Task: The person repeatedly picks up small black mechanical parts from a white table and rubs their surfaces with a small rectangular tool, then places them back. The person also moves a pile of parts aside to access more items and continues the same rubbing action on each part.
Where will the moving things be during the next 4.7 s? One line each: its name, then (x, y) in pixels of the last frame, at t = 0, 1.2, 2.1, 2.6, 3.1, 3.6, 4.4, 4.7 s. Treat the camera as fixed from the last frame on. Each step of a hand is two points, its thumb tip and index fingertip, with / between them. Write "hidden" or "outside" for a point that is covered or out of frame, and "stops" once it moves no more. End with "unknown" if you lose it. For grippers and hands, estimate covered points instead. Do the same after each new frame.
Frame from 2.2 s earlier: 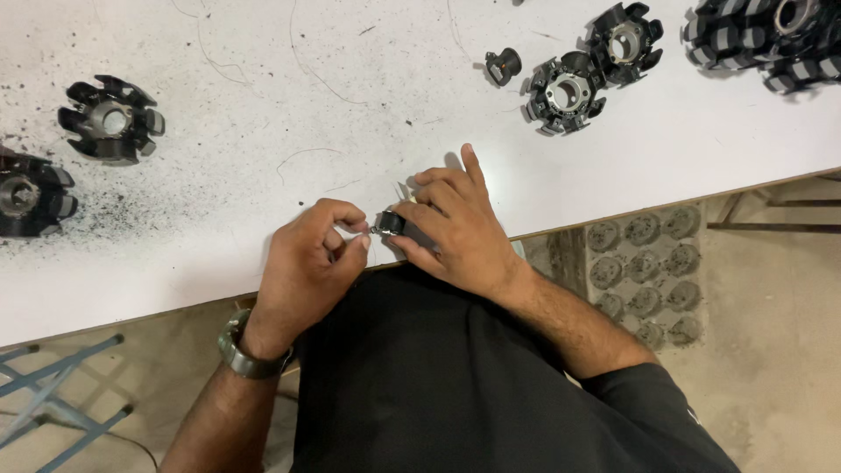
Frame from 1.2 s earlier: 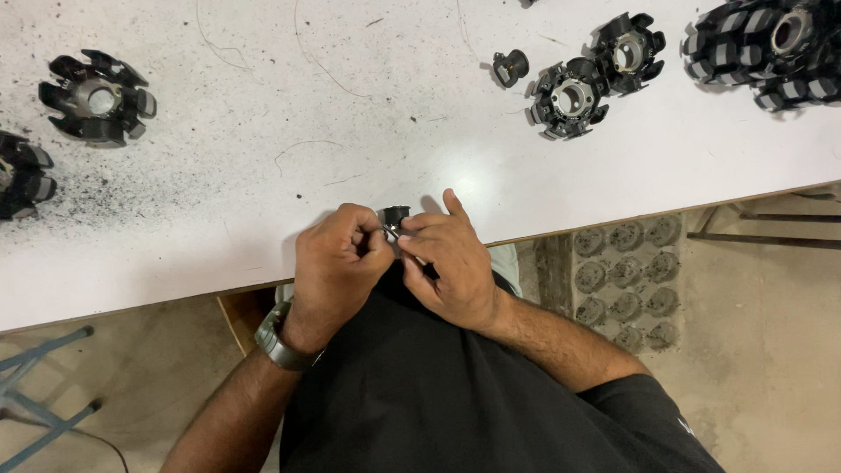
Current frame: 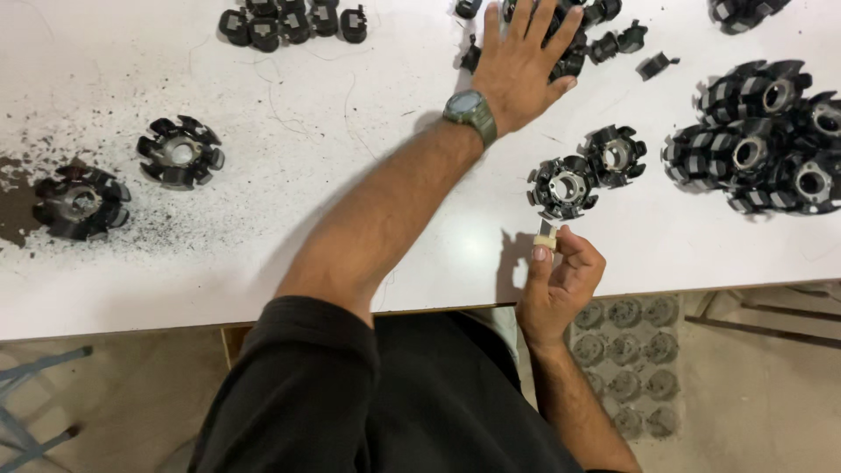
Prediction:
small blade tool with cream grip: (545, 236) (443, 261) (423, 287) (427, 287) (425, 283) (427, 287) (427, 272) (428, 272)
black stator with metal hub: (180, 152) (390, 263) (388, 270) stops
left hand: (591, 64)/outside (414, 298)/(416, 239) (389, 269)/(388, 256) (391, 271)/(390, 258) (396, 268)/(392, 261) (396, 269)/(390, 265) (382, 267)/(373, 252) (378, 262)/(371, 252)
right hand: (543, 243)/(569, 225) (449, 274)/(460, 257) (409, 282)/(415, 269) (411, 281)/(417, 268) (410, 276)/(415, 267) (412, 281)/(416, 269) (417, 272)/(426, 263) (416, 270)/(424, 264)

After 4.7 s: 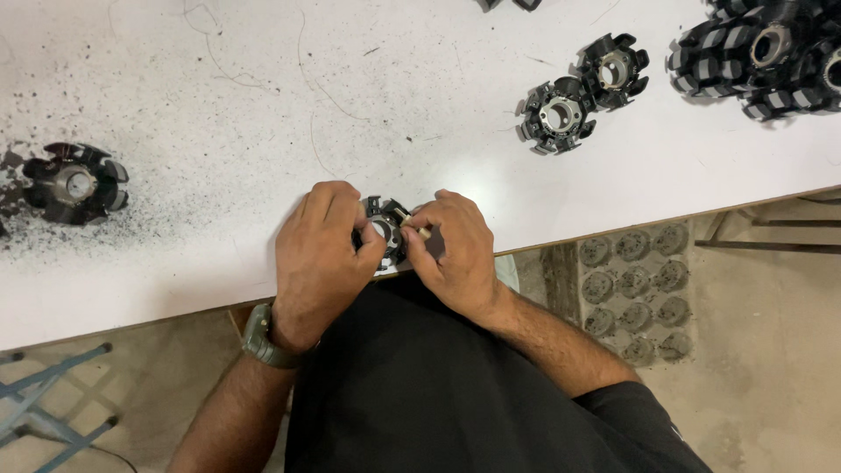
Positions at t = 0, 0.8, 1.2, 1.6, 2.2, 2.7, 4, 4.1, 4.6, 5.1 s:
small blade tool with cream grip: (420, 230) (416, 230) (415, 229) (410, 245) (412, 244) (410, 247) (440, 219) (434, 222) (417, 245) (417, 247)
black stator with metal hub: (378, 234) (377, 231) (379, 234) (383, 237) (386, 237) (387, 237) (492, 141) stops
black stator with metal hub: (75, 184) (75, 184) (75, 184) (75, 184) (75, 184) (75, 184) (358, 218) (373, 228) (378, 235) (380, 237)
left hand: (368, 226)/(358, 216) (360, 221)/(360, 206) (370, 237)/(372, 220) (363, 225)/(364, 212) (361, 231)/(364, 217) (366, 235)/(366, 225) (398, 239)/(321, 160) (400, 243)/(327, 172) (377, 235)/(373, 222) (382, 233)/(381, 222)
right hand: (409, 229)/(416, 221) (402, 228)/(410, 223) (401, 228)/(407, 221) (393, 244)/(399, 236) (396, 243)/(400, 235) (393, 243)/(398, 233) (444, 228)/(452, 217) (433, 232)/(442, 219) (407, 246)/(412, 233) (404, 244)/(408, 232)

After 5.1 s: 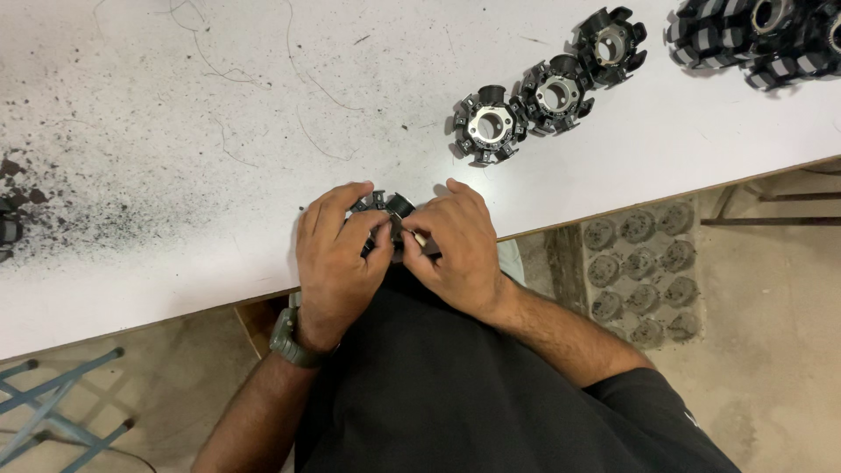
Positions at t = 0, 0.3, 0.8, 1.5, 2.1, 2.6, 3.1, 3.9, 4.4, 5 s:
small blade tool with cream grip: (418, 238) (416, 236) (425, 235) (424, 231) (419, 236) (421, 226) (421, 219) (414, 234) (414, 235) (416, 226)
left hand: (383, 225)/(381, 214) (391, 226)/(384, 212) (379, 222)/(373, 210) (389, 221)/(383, 214) (380, 222)/(373, 221) (378, 211)/(367, 213) (368, 214)/(358, 201) (363, 215)/(365, 202) (358, 227)/(357, 217) (369, 223)/(361, 203)

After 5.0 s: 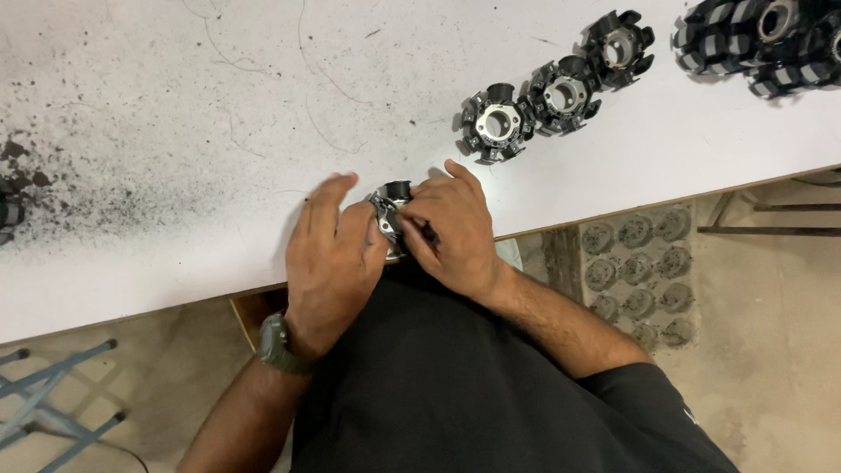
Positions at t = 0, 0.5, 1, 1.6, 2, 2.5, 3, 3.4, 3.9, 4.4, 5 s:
small blade tool with cream grip: (419, 223) (595, 157) (602, 166) (599, 160) (510, 171) (413, 185) (411, 211) (411, 227) (414, 230) (412, 225) (420, 227)
black stator with metal hub: (495, 124) (495, 124) (580, 102) (633, 41) stops
black stator with metal hub: (393, 221) (488, 122) (575, 86) (650, 36) stops
black stator with metal hub: (564, 96) (564, 96) (587, 114) (613, 48) stops
black stator with metal hub: hidden (113, 169) (113, 169) (282, 126) (359, 190) (378, 209) (367, 215) (373, 216) stops
left hand: (372, 218)/(366, 198) (500, 180)/(483, 83) (574, 151)/(596, 48) (333, 134)/(222, 68) (342, 234)/(344, 138) (398, 215)/(367, 199) (350, 252)/(332, 224) (372, 220)/(365, 205) (375, 217)/(372, 204) (386, 226)/(382, 215) (385, 217)/(377, 213)
right hand: (407, 222)/(411, 212) (592, 154)/(613, 148) (605, 162)/(628, 160) (603, 164)/(624, 157) (509, 177)/(525, 164) (409, 192)/(418, 175) (397, 212)/(404, 200) (400, 226)/(401, 211) (399, 228)/(400, 212) (401, 225)/(401, 209) (406, 227)/(408, 214)

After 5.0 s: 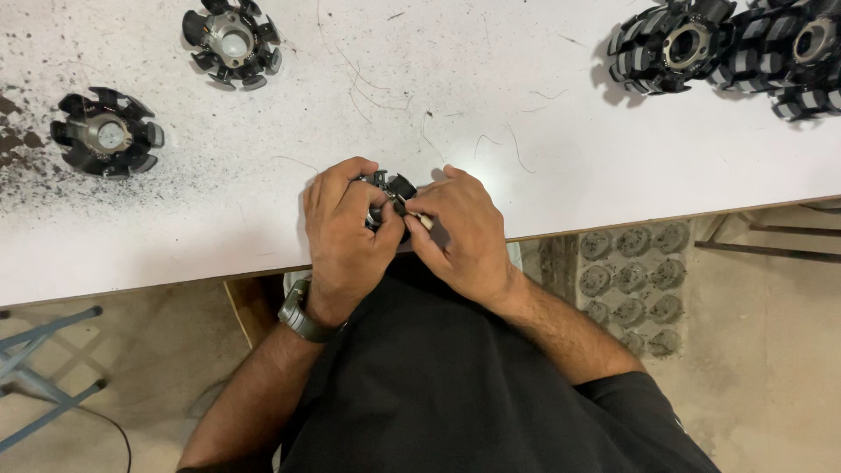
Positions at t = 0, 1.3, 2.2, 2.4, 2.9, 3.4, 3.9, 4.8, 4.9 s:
small blade tool with cream grip: (423, 221) (425, 206) (420, 201) (420, 222) (415, 222) (416, 227) (473, 204) (556, 135) (538, 150)
black stator with metal hub: (382, 208) (382, 208) (386, 213) (389, 218) (389, 217) (390, 218) (449, 198) (541, 135) (548, 133)
black stator with metal hub: (231, 43) (231, 43) (231, 43) (231, 43) (231, 43) (231, 43) (231, 43) (362, 218) (359, 219)
left hand: (388, 207)/(380, 202) (367, 200)/(359, 180) (373, 202)/(369, 192) (364, 197)/(363, 189) (368, 206)/(365, 200) (360, 219)/(360, 214) (299, 213)/(285, 196) (364, 282)/(382, 183) (373, 262)/(381, 224)
right hand: (409, 219)/(413, 206) (408, 203)/(414, 198) (404, 204)/(408, 193) (401, 222)/(404, 209) (400, 224)/(401, 211) (399, 223)/(401, 213) (457, 196)/(464, 188) (549, 135)/(562, 130) (526, 153)/(541, 146)

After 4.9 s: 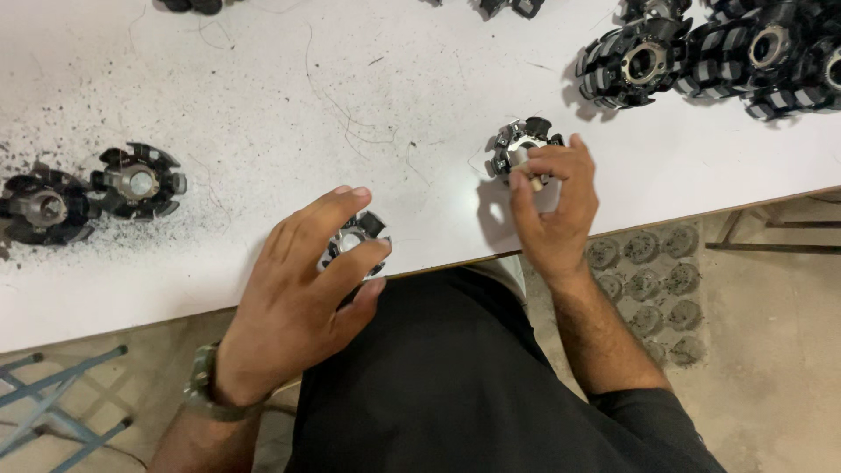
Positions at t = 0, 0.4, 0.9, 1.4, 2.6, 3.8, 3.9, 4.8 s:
small blade tool with cream grip: (527, 167) (400, 251) stops
left hand: (374, 285)/(377, 249) (358, 244)/(346, 228) (365, 254)/(356, 233) (362, 248)/(359, 237) (366, 242)/(360, 232) (364, 243)/(358, 247) (367, 243)/(360, 245) (358, 244)/(354, 235)
right hand: (516, 171)/(528, 164) (389, 255)/(388, 240) stops

